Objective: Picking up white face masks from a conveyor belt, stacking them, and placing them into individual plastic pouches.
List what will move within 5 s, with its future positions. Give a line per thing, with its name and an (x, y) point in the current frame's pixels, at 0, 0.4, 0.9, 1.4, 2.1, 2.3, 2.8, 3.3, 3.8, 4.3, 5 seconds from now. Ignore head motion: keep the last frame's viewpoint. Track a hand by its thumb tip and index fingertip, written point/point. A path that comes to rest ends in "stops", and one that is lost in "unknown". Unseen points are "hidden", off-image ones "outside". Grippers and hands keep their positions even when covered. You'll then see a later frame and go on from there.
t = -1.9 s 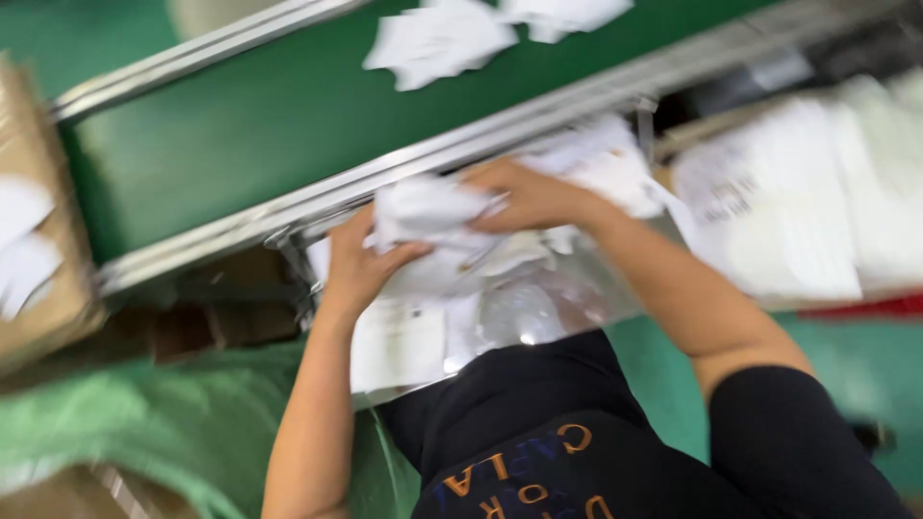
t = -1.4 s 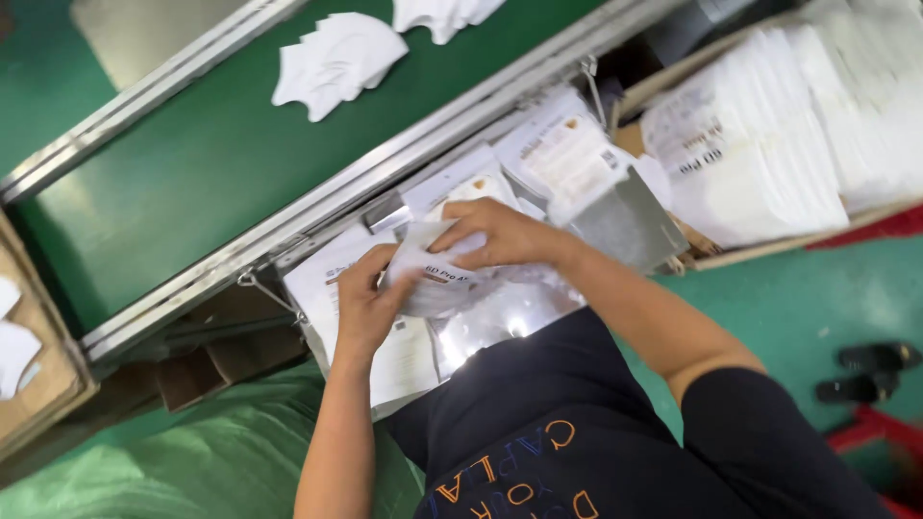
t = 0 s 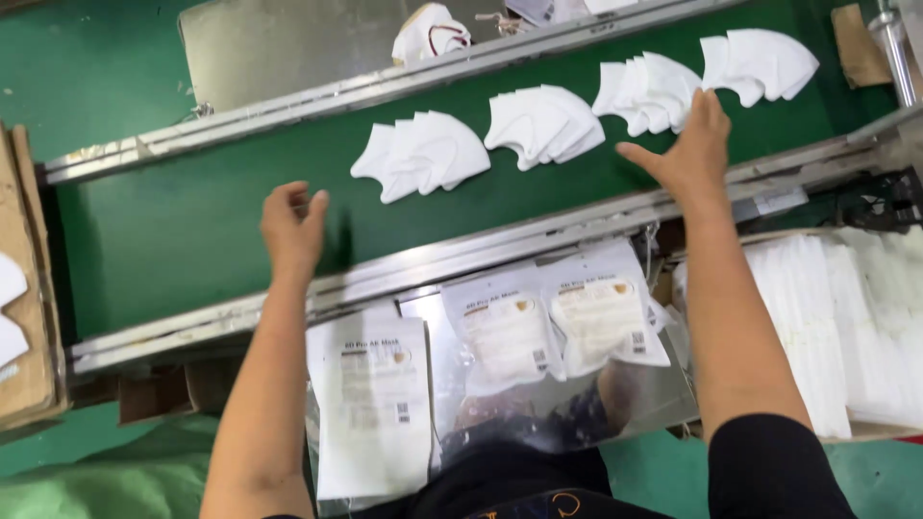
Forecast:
stack of white face masks: (421, 154) (421, 154) (429, 160) (436, 162) (454, 187) (435, 190) (555, 191) (550, 197) (515, 238) (454, 240) (419, 218)
left hand: (322, 195)/(303, 187) (337, 155)/(311, 174) (428, 145)/(417, 160) (416, 184)/(408, 175) (470, 221)/(443, 135) (465, 235)/(442, 154) (467, 217)/(462, 161) (463, 210)/(445, 171) (461, 254)/(458, 176) (422, 244)/(385, 177) (353, 207)/(338, 176)
right hand: (632, 146)/(691, 96) (575, 135)/(592, 131) (483, 148)/(497, 134) (635, 113)/(690, 71) (475, 224)/(490, 118) (454, 239)/(454, 131) (448, 209)/(470, 143) (715, 327)/(712, 327) (560, 262)/(613, 167) (438, 208)/(439, 184) (467, 184)/(458, 166)

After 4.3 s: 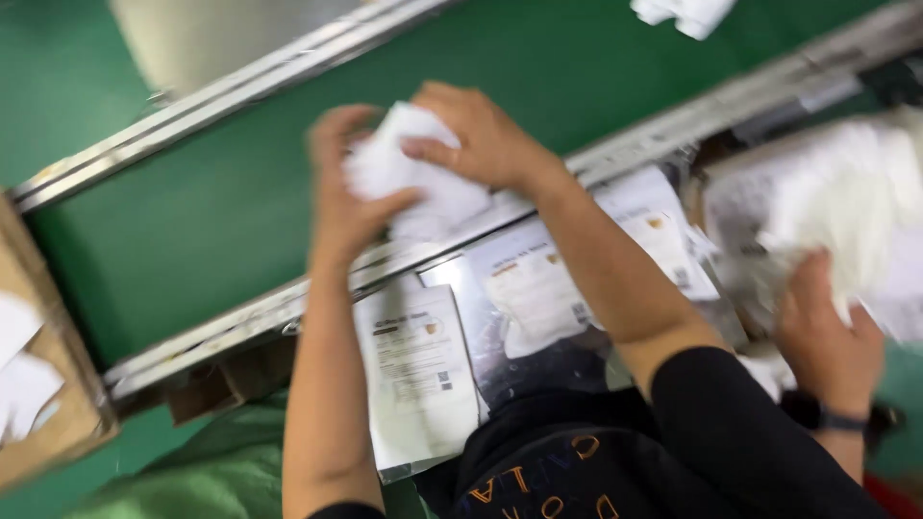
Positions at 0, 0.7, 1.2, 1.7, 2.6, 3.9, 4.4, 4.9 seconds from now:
stack of white face masks: (414, 173) (444, 126) (471, 146) (504, 152) (468, 235) (440, 256) (454, 289) hidden
printed plastic mask pouch: (415, 372) (415, 372) (415, 372) (415, 372) (476, 342) (444, 311) (456, 327) (472, 315)
left hand: (411, 185)/(356, 119) (330, 159)/(307, 127) (467, 171)/(446, 107) (350, 236)/(341, 235) (463, 299)/(456, 293) (454, 293)/(393, 242) (474, 313)/(450, 283) (455, 293)/(448, 287)
right hand: (418, 143)/(416, 115) (445, 110)/(433, 91) (450, 177)/(449, 108) (516, 154)/(495, 119) (482, 251)/(466, 211) (481, 285)/(452, 243) (493, 305)/(476, 290) (488, 305)/(475, 283)

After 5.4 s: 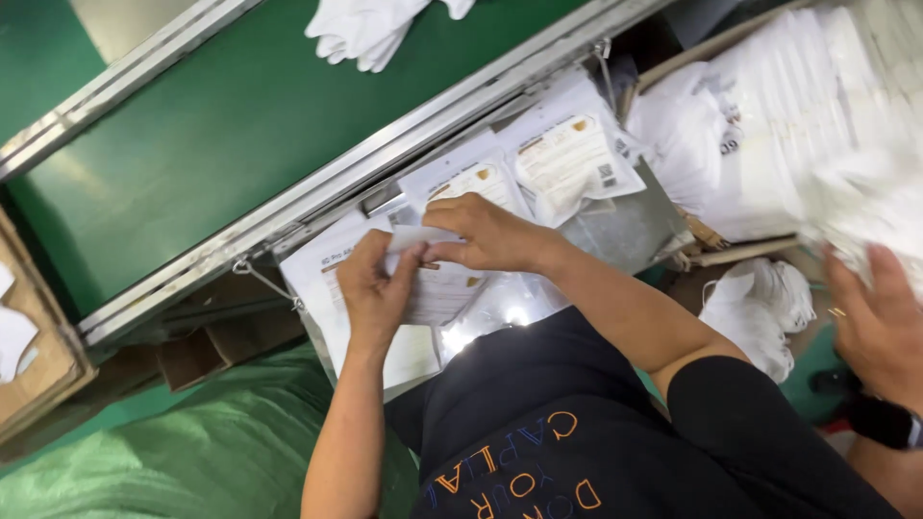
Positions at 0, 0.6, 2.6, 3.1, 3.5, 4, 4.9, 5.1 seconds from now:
filled plastic mask pouch: (570, 154) (588, 160) hidden hidden hidden hidden hidden hidden
printed plastic mask pouch: (433, 277) (477, 181) hidden hidden hidden hidden hidden hidden
stack of white face masks: (361, 29) (361, 29) (361, 29) (329, 137) (364, 96) (445, 113) outside (497, 77)
left hand: (420, 249)/(406, 250) (436, 190)/(412, 200) unknown
right hand: (430, 263)/(431, 239) (597, 121)/(624, 108) outside (443, 60)/(460, 46) (397, 137)/(388, 51) (442, 153)/(421, 40) (470, 21)/(460, 11) (457, 88)/(459, 54)

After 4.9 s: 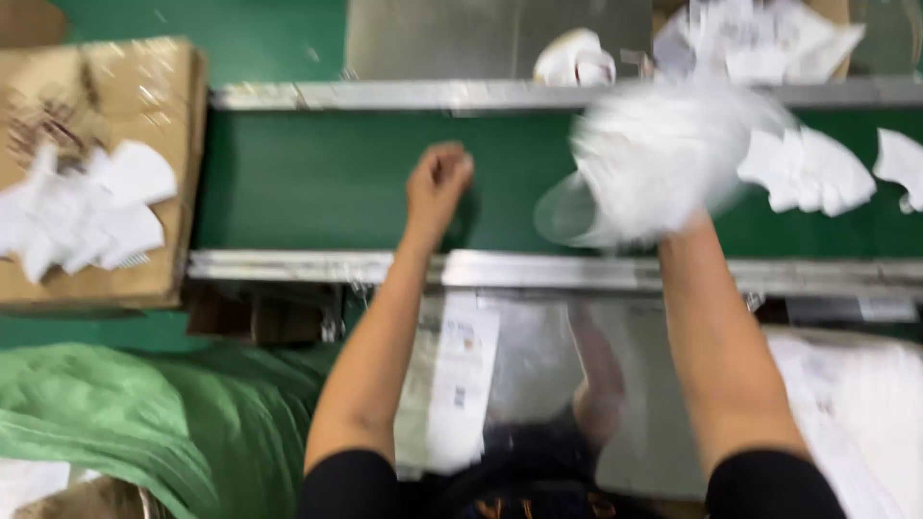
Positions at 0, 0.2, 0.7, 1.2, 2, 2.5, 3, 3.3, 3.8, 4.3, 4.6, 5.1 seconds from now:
stack of white face masks: (656, 161) (602, 216) (556, 226) (574, 308) (537, 310) (569, 296) (618, 434) (592, 312) (568, 332) (563, 355) (558, 357) hidden
printed plastic mask pouch: (454, 375) (454, 375) (454, 375) (444, 379) (539, 378) (546, 366) (537, 342) (541, 384) (544, 401) (551, 399) (547, 392) (553, 380)
left hand: (474, 173)/(466, 156) (555, 233)/(544, 156) (545, 253)/(558, 200) (457, 319)/(457, 306) (519, 354)/(515, 341) (518, 344)/(518, 335) (526, 338)/(529, 339) (558, 372)/(565, 363) (565, 363)/(563, 313) (556, 385)/(543, 341) (558, 391)/(550, 353) (543, 331)/(534, 332)
right hand: (609, 170)/(603, 160) (569, 208)/(583, 186) (542, 256)/(573, 198) (585, 300)/(592, 271) (537, 333)/(547, 296) (548, 334)/(553, 303) (623, 404)/(613, 355) (588, 324)/(580, 292) (581, 364)/(563, 330) (586, 395)/(563, 370) (568, 395)/(549, 375) (545, 354)/(558, 342)

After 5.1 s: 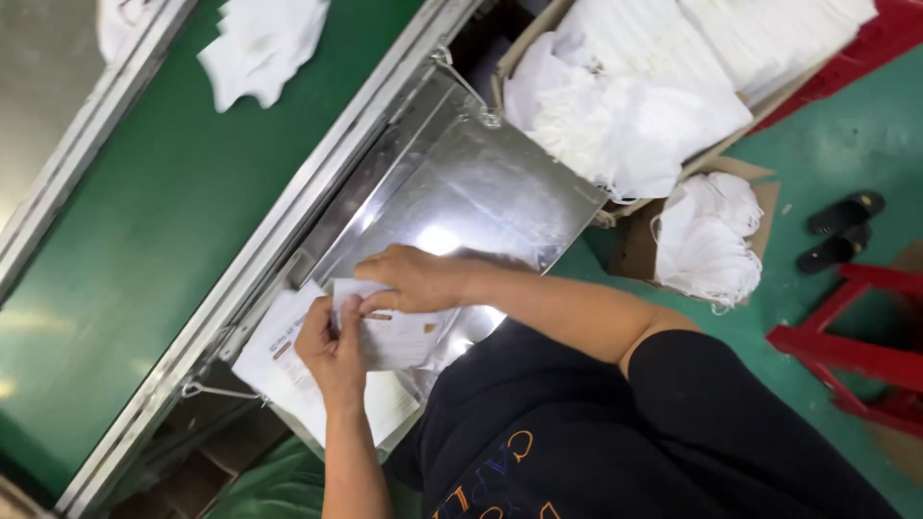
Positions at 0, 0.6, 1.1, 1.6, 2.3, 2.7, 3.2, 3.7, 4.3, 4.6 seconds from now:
printed plastic mask pouch: (392, 326) (387, 255) (377, 268) (382, 288) stops
loose bundle of white masks: (591, 127) (591, 127) (591, 127) (568, 159) (521, 108) (512, 149) (627, 72) (520, 146) stops
stack of white face masks: (257, 55) (257, 55) (257, 55) (257, 55) (257, 55) (257, 55) (257, 55) (132, 261) (206, 222) (216, 202)
left hand: (353, 297)/(353, 301) (350, 252)/(302, 239) (392, 246)/(369, 227) (528, 202)/(558, 115) (508, 138)/(492, 106) (487, 171)/(500, 172) (479, 211)/(468, 191) (113, 269)/(114, 268) (190, 226)/(169, 237) (189, 212)/(194, 204)
right hand: (367, 315)/(373, 290) (617, 191)/(635, 163) (619, 194)/(630, 183) (595, 206)/(615, 168) (593, 201)/(614, 163) (569, 173)/(585, 115) (637, 86)/(667, 48) (466, 100)/(470, 51) (238, 187)/(206, 142) (259, 210)/(211, 142)

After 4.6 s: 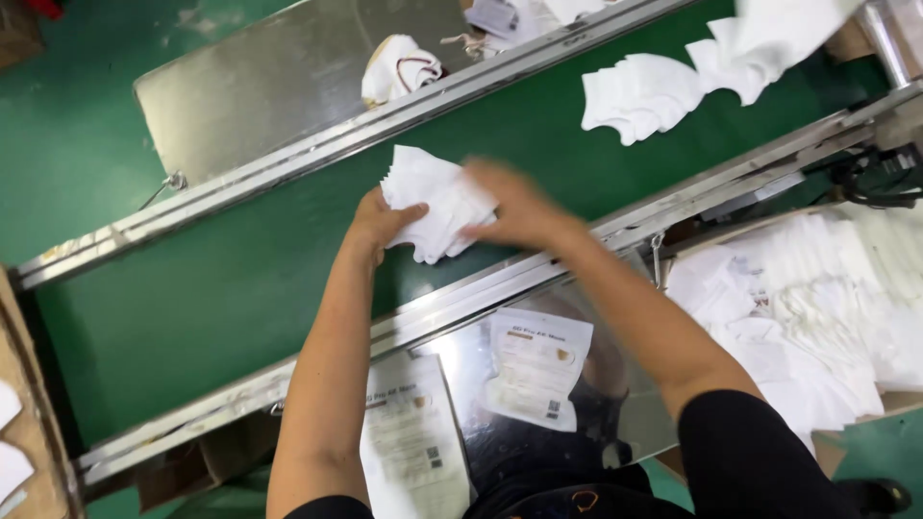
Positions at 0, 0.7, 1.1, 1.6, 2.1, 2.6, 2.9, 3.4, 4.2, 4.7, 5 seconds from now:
stack of white face masks: (437, 202) (532, 176) (499, 220) (464, 226) (471, 255) (499, 205) (480, 237) (476, 259) (483, 353) (577, 415) (578, 333)
printed plastic mask pouch: (410, 437) (410, 437) (410, 437) (410, 437) (410, 437) (410, 437) (410, 437) (410, 437) (465, 422) (449, 333) (503, 404)
left hand: (421, 200)/(417, 192) (509, 202)/(489, 150) (507, 237)/(485, 164) (475, 242)/(456, 183) (464, 251)/(421, 191) (397, 244)/(364, 213) (497, 253)/(471, 180) (482, 278)/(464, 219) (464, 378)/(464, 368) (480, 354)/(478, 341) (530, 373)/(540, 358)
right hand: (477, 233)/(483, 163) (557, 219)/(576, 121) (496, 241)/(501, 137) (456, 239)/(463, 169) (481, 210)/(476, 188) (490, 175)/(501, 147) (488, 237)/(486, 187) (508, 265)/(501, 216) (489, 360)/(480, 300) (570, 366)/(550, 330) (586, 315)/(563, 278)

